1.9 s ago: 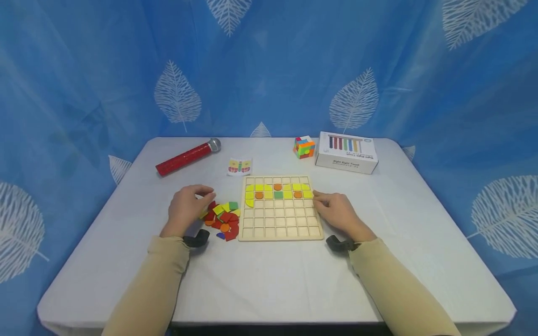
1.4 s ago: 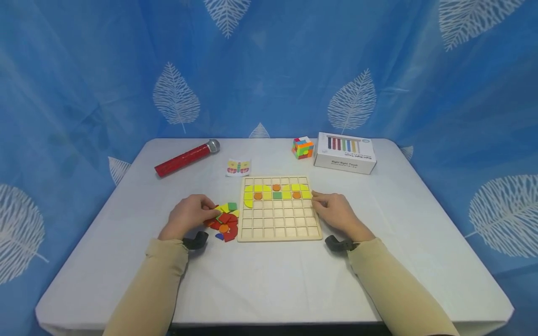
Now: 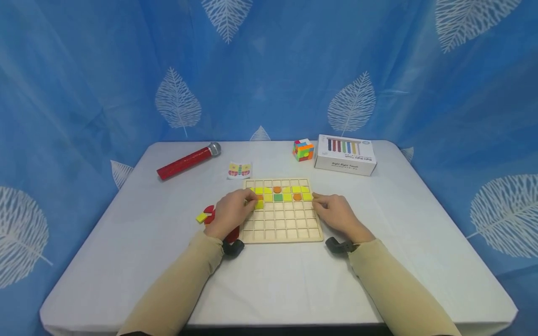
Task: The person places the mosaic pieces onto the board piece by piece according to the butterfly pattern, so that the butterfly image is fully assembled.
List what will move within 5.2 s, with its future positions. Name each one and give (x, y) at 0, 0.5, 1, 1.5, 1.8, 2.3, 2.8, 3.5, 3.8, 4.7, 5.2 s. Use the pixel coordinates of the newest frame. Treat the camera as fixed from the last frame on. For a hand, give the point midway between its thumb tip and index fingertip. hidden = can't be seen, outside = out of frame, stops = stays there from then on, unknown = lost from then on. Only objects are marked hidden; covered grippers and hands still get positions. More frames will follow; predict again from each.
yellow square tile: (226, 210) (226, 210) (226, 210) (229, 209) (230, 209) (232, 201) (269, 204) stops
green square tile: (235, 208) (235, 208) (235, 208) (235, 208) (235, 208) (235, 208) (235, 208) (235, 208) (235, 208) (240, 201) (275, 204)
left hand: (259, 203) (259, 206) (222, 208) (227, 210) (229, 212) (230, 200) (267, 203) (245, 197) (232, 207) (238, 200) (274, 200)

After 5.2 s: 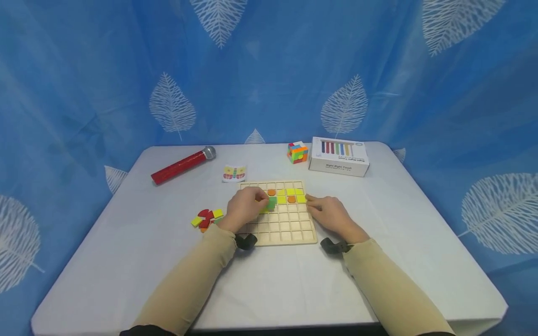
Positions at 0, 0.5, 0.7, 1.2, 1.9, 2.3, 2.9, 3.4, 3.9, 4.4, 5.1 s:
yellow square tile: (218, 214) (218, 214) (218, 214) (218, 214) (220, 212) (220, 211) (265, 207) (284, 206) stops
left hand: (268, 202) (271, 206) (271, 208) (217, 208) (218, 215) (218, 214) (264, 206) (282, 203) (265, 204) (191, 222) (193, 226)

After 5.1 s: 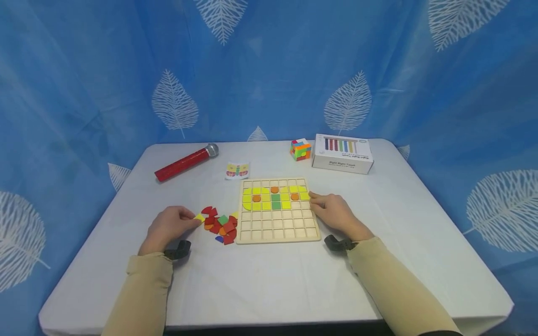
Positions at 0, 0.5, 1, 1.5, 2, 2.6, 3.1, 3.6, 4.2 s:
yellow square tile: (200, 217) (200, 218) (196, 213) (249, 205) (292, 204) stops
left hand: (196, 224) (195, 223) (192, 212) (247, 201) (292, 201) (296, 205) (277, 201) (231, 212) (235, 221)

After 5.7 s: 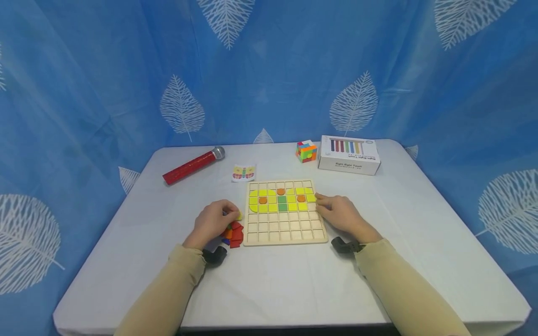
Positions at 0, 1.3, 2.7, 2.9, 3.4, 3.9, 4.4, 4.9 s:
yellow quarter-circle tile: (240, 216) (278, 203) (312, 206) stops
left hand: (239, 216) (283, 205) (311, 209) (310, 213) (307, 215) (268, 192) (202, 208) (212, 213)

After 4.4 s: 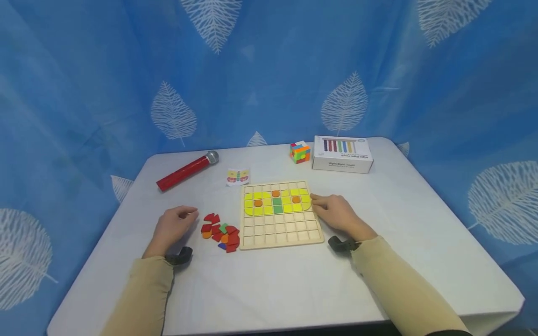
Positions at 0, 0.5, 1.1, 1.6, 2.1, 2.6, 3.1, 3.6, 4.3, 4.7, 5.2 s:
red quarter-circle tile: (209, 217) (209, 217) (209, 216) (250, 217) stops
red square tile: (206, 229) (206, 229) (206, 229) (206, 229) (206, 229) (206, 229) (208, 227) (235, 218) (259, 219) stops
left hand: (197, 213) (208, 217) (209, 218) (249, 218) (251, 222) (206, 205) (206, 230) (232, 217) (259, 218) (249, 216) (215, 224)

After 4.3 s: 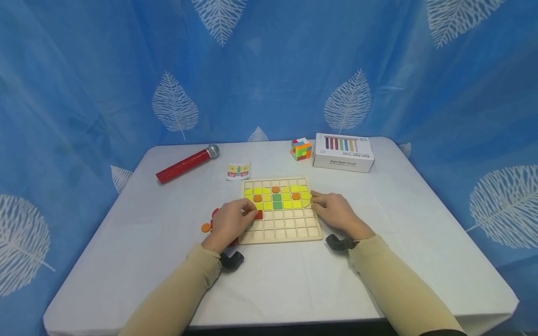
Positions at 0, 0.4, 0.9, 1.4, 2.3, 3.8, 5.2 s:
red square tile: (215, 223) (215, 223) (215, 223) (214, 223) (219, 206) (268, 215) (267, 214)
left hand: (258, 214) (248, 211) (213, 218) (212, 226) (215, 207) (266, 217) (222, 226)

